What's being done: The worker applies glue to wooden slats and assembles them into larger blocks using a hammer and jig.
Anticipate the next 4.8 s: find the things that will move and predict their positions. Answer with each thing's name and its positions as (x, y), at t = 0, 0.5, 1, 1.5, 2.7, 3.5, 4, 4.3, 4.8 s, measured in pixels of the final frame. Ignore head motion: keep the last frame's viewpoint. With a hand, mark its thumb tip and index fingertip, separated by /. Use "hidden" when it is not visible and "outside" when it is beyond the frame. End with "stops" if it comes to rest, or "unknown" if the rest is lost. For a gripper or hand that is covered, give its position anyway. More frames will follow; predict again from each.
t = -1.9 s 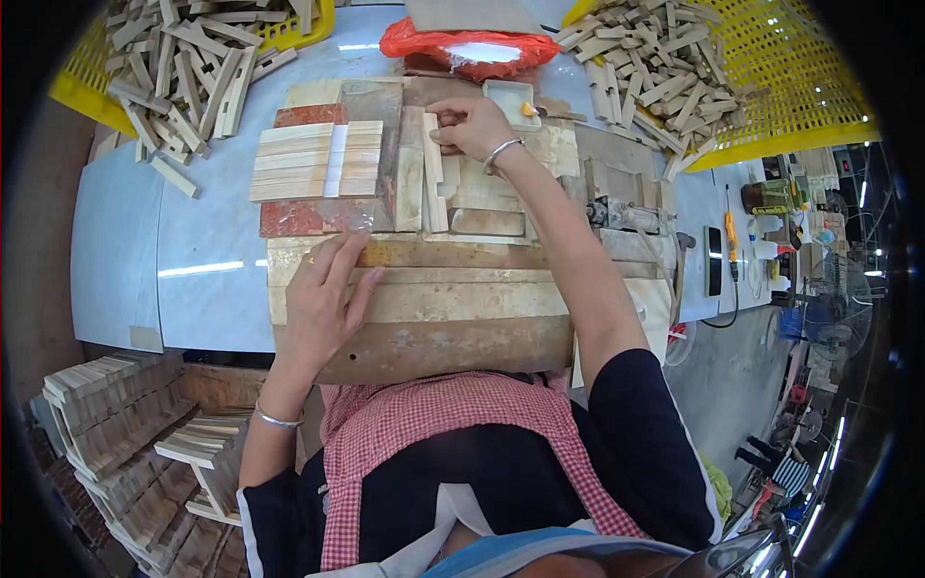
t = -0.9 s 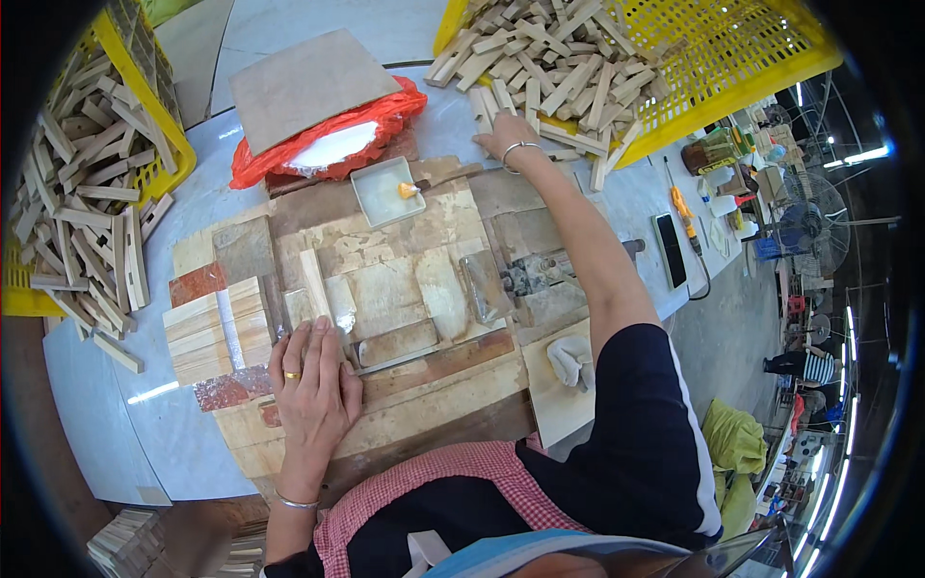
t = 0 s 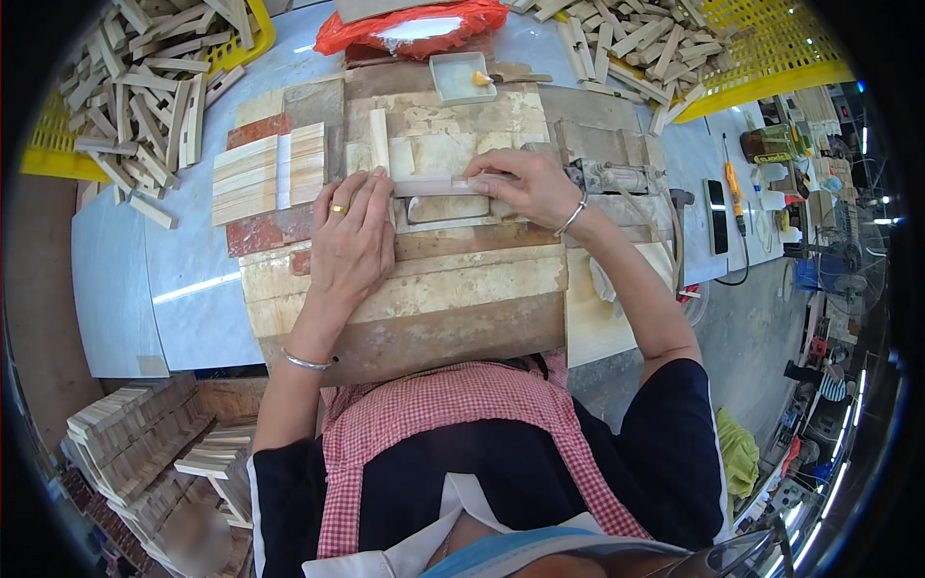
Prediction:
wooden crossbar slat: (434, 185) (429, 185) (424, 190) (450, 188) (455, 184) (454, 185) (450, 185) stops
notched wooden side slat: hidden hidden hidden hidden (530, 181) (524, 185) (508, 162) stops
white cloth rag: (601, 282) (601, 282) (601, 282) (601, 282) (601, 282) (601, 282) (601, 282) (600, 280) (568, 213)
left hand: (382, 214)/(384, 177) (387, 215)/(387, 178) (414, 229)/(392, 187) (493, 259)/(470, 191) (496, 254)/(481, 181) (511, 266)/(524, 206) (501, 266)/(517, 206) (499, 263)/(514, 205) (484, 257)/(474, 193)
right hand: (477, 185)/(470, 170) (481, 186)/(466, 172) (475, 191)/(465, 177) (409, 132)/(404, 125) (506, 120)/(510, 98) (503, 118)/(508, 105) (618, 223)/(621, 206) (599, 280)/(610, 254) (567, 221)/(573, 193)

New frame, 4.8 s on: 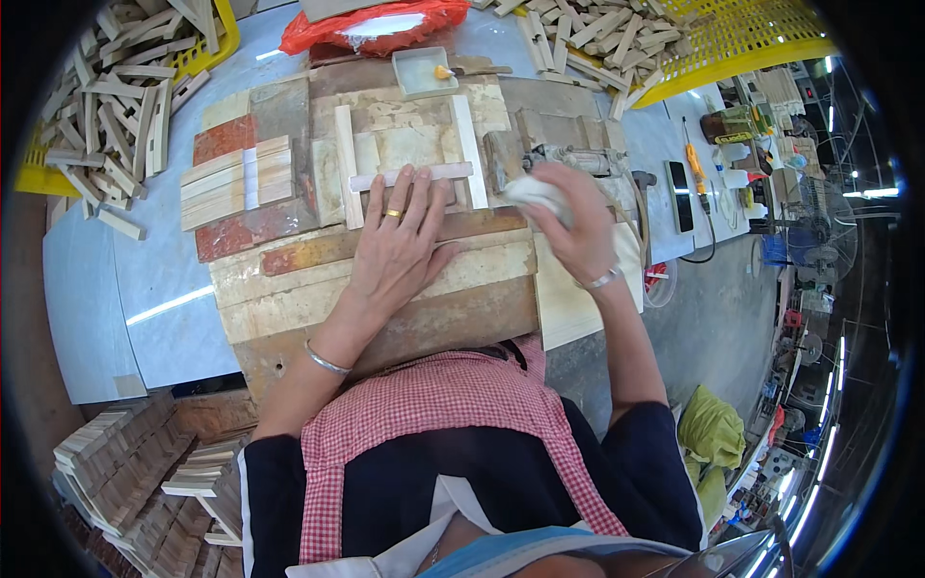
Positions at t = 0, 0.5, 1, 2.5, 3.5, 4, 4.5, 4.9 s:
wooden crossbar slat: (415, 175) (426, 173) (439, 172) (436, 171) (397, 179) (414, 175) stops
white cloth rag: (536, 195) (351, 173) (578, 194) (583, 239) (393, 132) (578, 244) (594, 256) (594, 256)
claw hammer: (645, 198) (645, 198) (645, 198) (645, 198) (645, 198) (645, 198) (646, 195) (656, 163)
left hand: (455, 245)/(442, 182) (450, 254)/(436, 210) (436, 197)/(428, 165) (432, 188)/(426, 161) (449, 247)/(438, 193) (442, 246)/(429, 183) (452, 240)/(431, 182) (449, 239)/(433, 176)
right hand: (535, 205)/(540, 176) (361, 198)/(351, 183) (578, 189)/(580, 174) (573, 246)/(576, 223) (405, 146)/(396, 126) (582, 246)/(590, 223) (642, 224)/(652, 221) (649, 210)/(654, 196)

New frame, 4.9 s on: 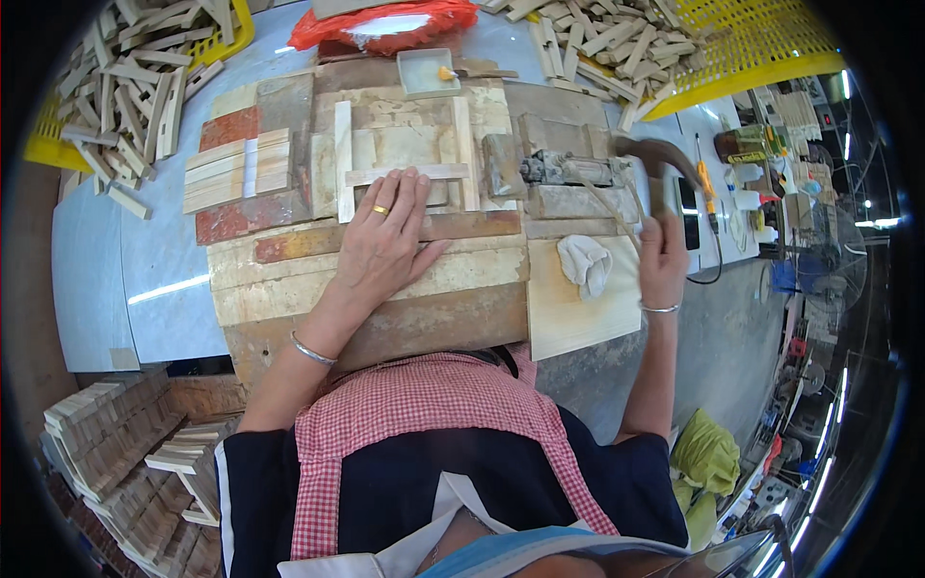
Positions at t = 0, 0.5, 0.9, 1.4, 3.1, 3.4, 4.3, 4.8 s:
notched wooden side slat: (344, 160) (344, 160) (344, 160) (344, 160) (176, 460) (160, 462) hidden hidden
wooden crossbar slat: (410, 172) (410, 175) (407, 173) (414, 172) (195, 491) (177, 487) hidden hidden
notched wooden side slat: (467, 153) (467, 153) (467, 153) (467, 153) (232, 531) hidden hidden hidden
notched wooden side slat: hidden hidden hidden hidden hidden (300, 179) (347, 150) (342, 154)
claw hammer: (656, 173) (533, 165) (423, 139) (617, 159) (653, 218) stops
left hand: (440, 241)/(426, 177) (439, 244)/(423, 180) (442, 245)/(422, 191) (444, 225)/(430, 183) (187, 481)/(178, 483) (162, 465)/(145, 458) (345, 213)/(343, 172) (354, 216)/(347, 174)
right hand: (648, 222)/(655, 208) (534, 223)/(547, 184) (453, 199)/(448, 154) (620, 211)/(633, 184) (235, 210)/(229, 194) (214, 222)/(209, 213) (341, 133)/(345, 109) (536, 74)/(553, 74)

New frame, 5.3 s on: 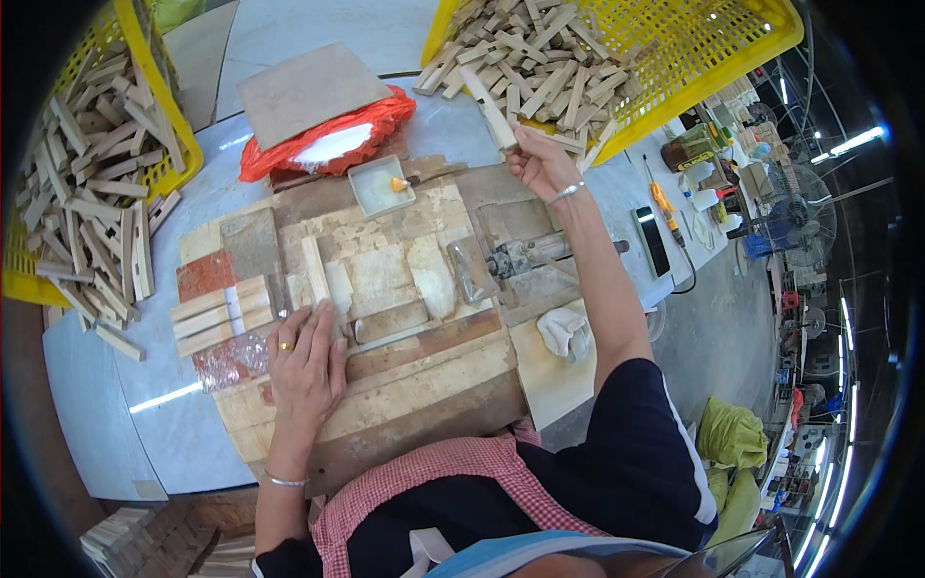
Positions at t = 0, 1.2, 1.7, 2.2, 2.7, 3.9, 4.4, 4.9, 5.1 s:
wooden crossbar slat: (488, 110) (373, 317) (370, 320) (395, 302) hidden (445, 298) (403, 308) (393, 303) (392, 302)
notched wooden side slat: (225, 332) (225, 332) (225, 332) (225, 332) hidden (457, 269) (454, 270) (459, 271) (462, 269)
left hand: (338, 339)/(329, 304) (354, 332)/(342, 301) (359, 338)/(343, 308) (443, 339)/(399, 285) (453, 356)/(423, 306) (436, 344)/(407, 287) (440, 345)/(407, 287) (456, 352)/(452, 296) (459, 353)/(459, 298)
right hand: (520, 133)/(505, 129) (455, 275)/(425, 267) (453, 279)/(426, 275) (456, 279)/(429, 275) (333, 266)/(325, 254) (418, 215)/(430, 185) (423, 218)/(431, 190) (424, 213)/(434, 200) (431, 215)/(435, 198)

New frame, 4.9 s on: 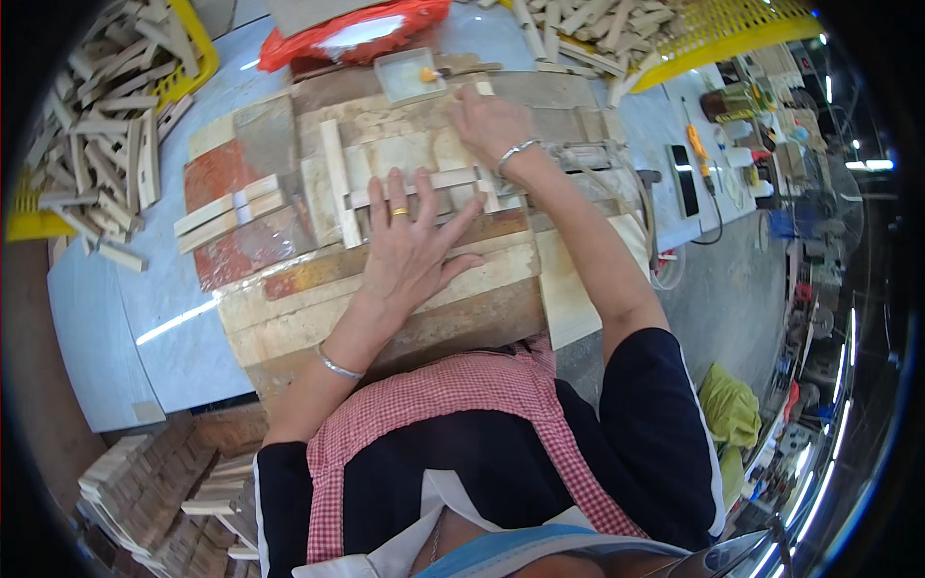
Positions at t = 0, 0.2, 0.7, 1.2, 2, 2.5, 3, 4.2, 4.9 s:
notched wooden side slat: (340, 182) (340, 182) (340, 182) (340, 182) (340, 182) (340, 182) hidden (92, 270) (326, 129)
wooden crossbar slat: (415, 185) (418, 185) (407, 187) (410, 184) (375, 193) (393, 175) (412, 156) (139, 322) (379, 172)
notched wooden side slat: (484, 173) (487, 172) (463, 155) (463, 154) hidden hidden (458, 141) (198, 359) (457, 179)
white cloth rag: (575, 255) (575, 255) (575, 255) (577, 234) (372, 168) (411, 160) (584, 246) hidden (581, 258)
left hand: (476, 255)/(476, 193) (479, 256)/(484, 196) (469, 255)/(472, 197) (453, 248)/(425, 186) (447, 251)/(428, 211) (426, 230)/(413, 199) (397, 167)/(390, 162) (122, 311)/(125, 303) (354, 168)/(360, 171)
right hand: (451, 112)/(462, 102) (458, 114)/(464, 98) (493, 130)/(493, 110) (575, 237)/(576, 211) (394, 187)/(378, 175) (418, 160)/(417, 141) (564, 243)/(568, 225) (357, 175)/(360, 157) (585, 235)/(573, 208)

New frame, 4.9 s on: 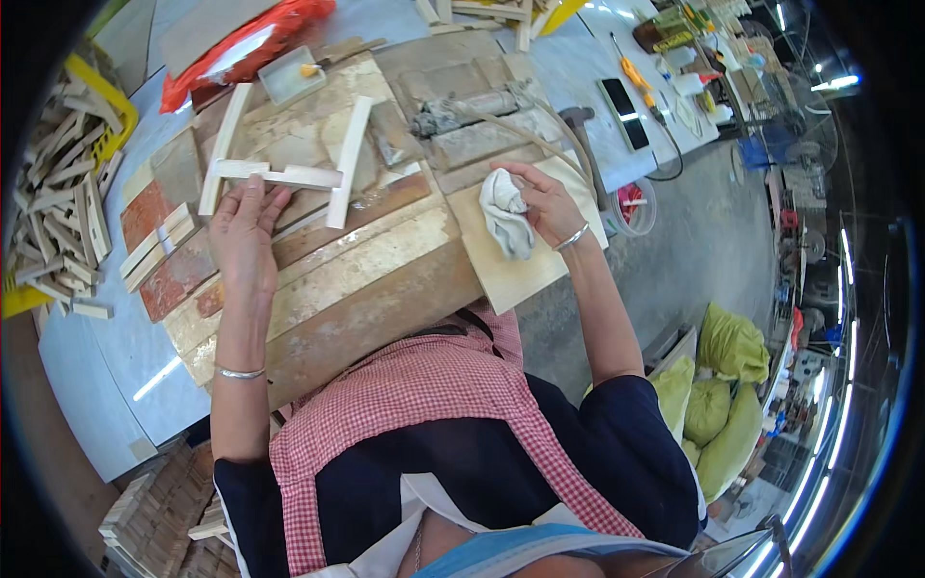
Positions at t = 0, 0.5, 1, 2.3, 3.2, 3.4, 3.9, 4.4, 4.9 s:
notched wooden side slat: (221, 147) (248, 142) (239, 174) (241, 194) stops
wooden crossbar slat: (279, 173) (317, 174) (321, 169) hidden (313, 177) stops
notched wooden side slat: (348, 160) (366, 155) (354, 135) (344, 134) (344, 134) (344, 134) (344, 134) (344, 134) hidden
white cloth rag: (506, 212) (521, 205) (524, 194) (227, 196) (498, 223) (498, 223) (498, 223) (498, 223) hidden
claw hammer: (581, 134) (581, 134) (581, 134) (581, 134) (581, 134) (592, 129) (614, 99) (376, 139) (273, 140)
left hand: (253, 175)/(263, 177) (301, 175)/(293, 158) (313, 189)/(305, 167) (373, 234)/(350, 209) (375, 227)/(326, 171) (372, 228)/(323, 172) (368, 228)/(321, 172) (371, 230)/(325, 173) (374, 231)/(331, 181)
right hand: (513, 188)/(497, 163) (529, 198)/(532, 171) (524, 213)/(532, 172) (259, 200)/(244, 183) (604, 159)/(609, 144) (601, 161)/(603, 147) (610, 132)/(610, 136) (428, 174)/(425, 143) (336, 180)/(325, 143)

